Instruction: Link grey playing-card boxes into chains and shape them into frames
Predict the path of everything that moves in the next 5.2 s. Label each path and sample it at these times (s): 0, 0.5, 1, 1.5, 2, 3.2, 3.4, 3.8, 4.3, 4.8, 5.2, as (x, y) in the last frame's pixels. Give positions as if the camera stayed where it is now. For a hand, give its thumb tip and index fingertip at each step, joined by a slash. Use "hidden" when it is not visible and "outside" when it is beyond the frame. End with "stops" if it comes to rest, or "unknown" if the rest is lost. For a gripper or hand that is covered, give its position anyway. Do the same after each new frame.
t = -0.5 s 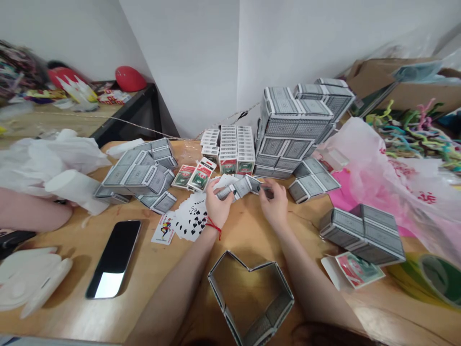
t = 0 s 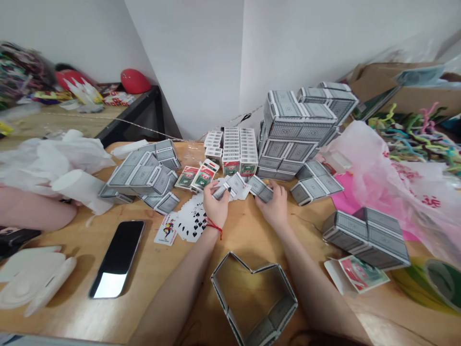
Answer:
grey folded playing-card strip: (230, 187) (242, 218) stops
grey folded playing-card strip: (261, 189) (262, 185) (243, 199) (243, 201) (245, 202) (270, 189) stops
grey-backed black-suit playing card: hidden hidden hidden hidden hidden hidden hidden hidden hidden (193, 208) (245, 211)
left hand: (227, 191)/(218, 183) (235, 193)/(236, 190) (229, 190)/(230, 184) (229, 188)/(234, 185) (231, 190)/(233, 185) (235, 199)/(241, 187) (237, 200)/(243, 188) (237, 199)/(245, 191) (212, 217)/(204, 205) (202, 225)/(197, 209) (236, 213)/(236, 212)
right hand: (259, 196)/(269, 182) (259, 194)/(272, 179) (240, 211)/(244, 191) (239, 213)/(245, 195) (239, 212)/(245, 196) (254, 198)/(253, 187) (254, 197)/(253, 186) (251, 199)/(250, 190) (263, 197)/(261, 193) (263, 203)/(260, 199) (257, 214)/(256, 203)

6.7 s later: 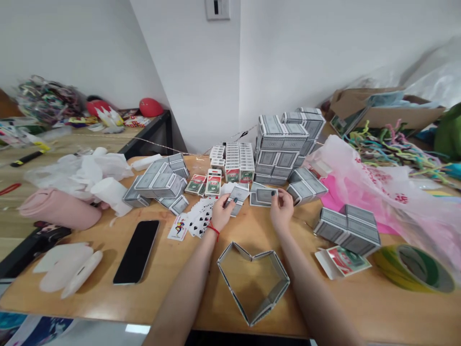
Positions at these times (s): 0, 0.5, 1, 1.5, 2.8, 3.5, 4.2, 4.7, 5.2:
grey folded playing-card strip: (237, 199) (242, 199) (243, 203) (237, 200) (232, 203) (219, 205) (221, 205) stops
grey-backed black-suit playing card: (267, 195) (268, 193) (265, 194) (261, 196) (258, 200) (245, 206) (249, 206) stops
left hand: (235, 202)/(236, 198) (239, 203)/(238, 197) (239, 203)/(239, 197) (225, 193)/(228, 189) (233, 202)/(232, 195) (219, 202)/(219, 196) (223, 203)/(223, 198) stops
right hand: (276, 195)/(275, 197) (271, 195)/(273, 196) (268, 196)/(269, 196) (264, 197)/(265, 198) (260, 201)/(263, 201) (249, 212)/(253, 214) (253, 211)/(256, 212) stops

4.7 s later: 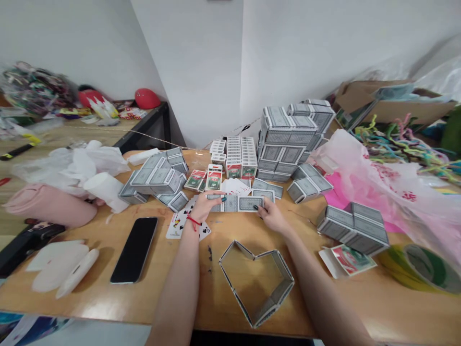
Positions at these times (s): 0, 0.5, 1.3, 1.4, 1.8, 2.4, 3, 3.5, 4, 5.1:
grey folded playing-card strip: (223, 202) (225, 202) (228, 201) (228, 201) (231, 202) (233, 203) (236, 203) (238, 202) (241, 197) (254, 220)
grey-backed black-suit playing card: (251, 204) (251, 203) (254, 201) (255, 201) (257, 201) (258, 201) (259, 201) (260, 200) (262, 191) (249, 192)
left hand: (225, 200)/(225, 195) (226, 199)/(226, 195) (229, 199)/(228, 195) (230, 199)/(229, 195) (234, 201)/(231, 196) (235, 201)/(232, 197) (237, 200)/(234, 197) (238, 200)/(236, 197) (240, 195)/(240, 191) (248, 202)/(244, 186)

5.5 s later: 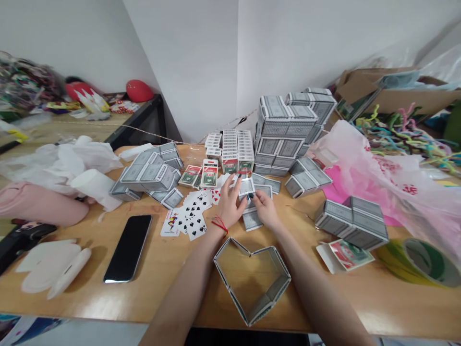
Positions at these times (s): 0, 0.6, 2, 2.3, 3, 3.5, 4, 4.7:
grey folded playing-card strip: (251, 217) (251, 217) (251, 217) (251, 217) (251, 217) (255, 204) (246, 204) (241, 218)
grey-backed black-suit playing card: (246, 187) (244, 192) (247, 196) (247, 195) (246, 193) (245, 192) (240, 188) (247, 202)
left hand: (247, 199)/(241, 178) (243, 197)/(247, 186) (246, 197)/(250, 193) (240, 195)/(244, 197) (241, 194)/(239, 201) (238, 189)/(240, 193) (232, 187)/(239, 186) (242, 198)/(244, 203)

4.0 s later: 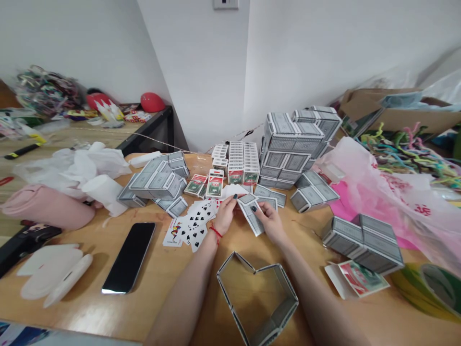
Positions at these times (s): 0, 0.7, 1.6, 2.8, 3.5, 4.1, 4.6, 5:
grey folded playing-card strip: (252, 216) (246, 231) (242, 232) (258, 234) (253, 225) (246, 225) (245, 222) (249, 222)
grey-backed black-suit playing card: (246, 200) (252, 214) (251, 218) (253, 217) (255, 209) (255, 200) stops
left hand: (238, 198)/(245, 197) (247, 209)/(249, 215) (248, 210)/(244, 217) (249, 215)/(255, 216) (253, 218)/(256, 202) (248, 208)/(250, 210) (248, 210)/(250, 201) (248, 211)/(250, 203)
right hand: (254, 209)/(254, 209) (254, 211)/(255, 214) (258, 218)/(256, 215) (257, 211)/(255, 214) (262, 205)/(259, 206) (260, 205)/(262, 217) (281, 207)/(282, 197) (274, 206)/(282, 196)

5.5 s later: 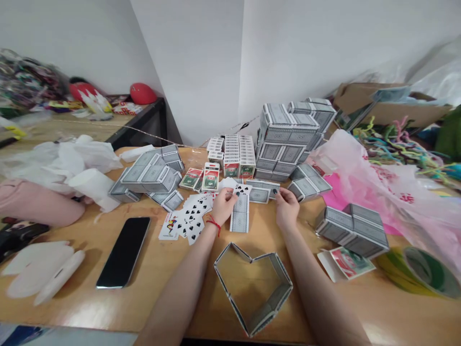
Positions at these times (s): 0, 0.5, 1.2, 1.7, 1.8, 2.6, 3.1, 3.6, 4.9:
grey folded playing-card strip: (240, 212) (236, 210) (238, 221) (239, 224) (236, 226) (237, 212) (232, 215) (232, 218) (228, 220)
grey folded playing-card strip: (264, 189) (267, 196) (260, 195) (260, 198) (260, 198) (268, 188) (269, 187) (266, 188) (264, 190)
grey-backed black-suit playing card: (243, 189) (230, 185) (233, 193) (233, 195) (232, 196) (227, 190) (231, 190) (237, 193) (238, 195)
left hand: (237, 197)/(236, 194) (229, 190)/(229, 188) (241, 200)/(242, 198) (243, 199)/(242, 194) (245, 200)/(244, 192) (230, 195)/(234, 186) (228, 189)/(242, 192) (233, 190)/(247, 199) (237, 194)/(246, 201)
right hand: (277, 192)/(279, 191) (283, 191)/(281, 193) (268, 196)/(274, 191) (258, 202)/(260, 196) (258, 204)/(259, 198) (267, 194)/(269, 195) (267, 194)/(268, 194) (265, 194)/(263, 194) (262, 196)/(260, 195)

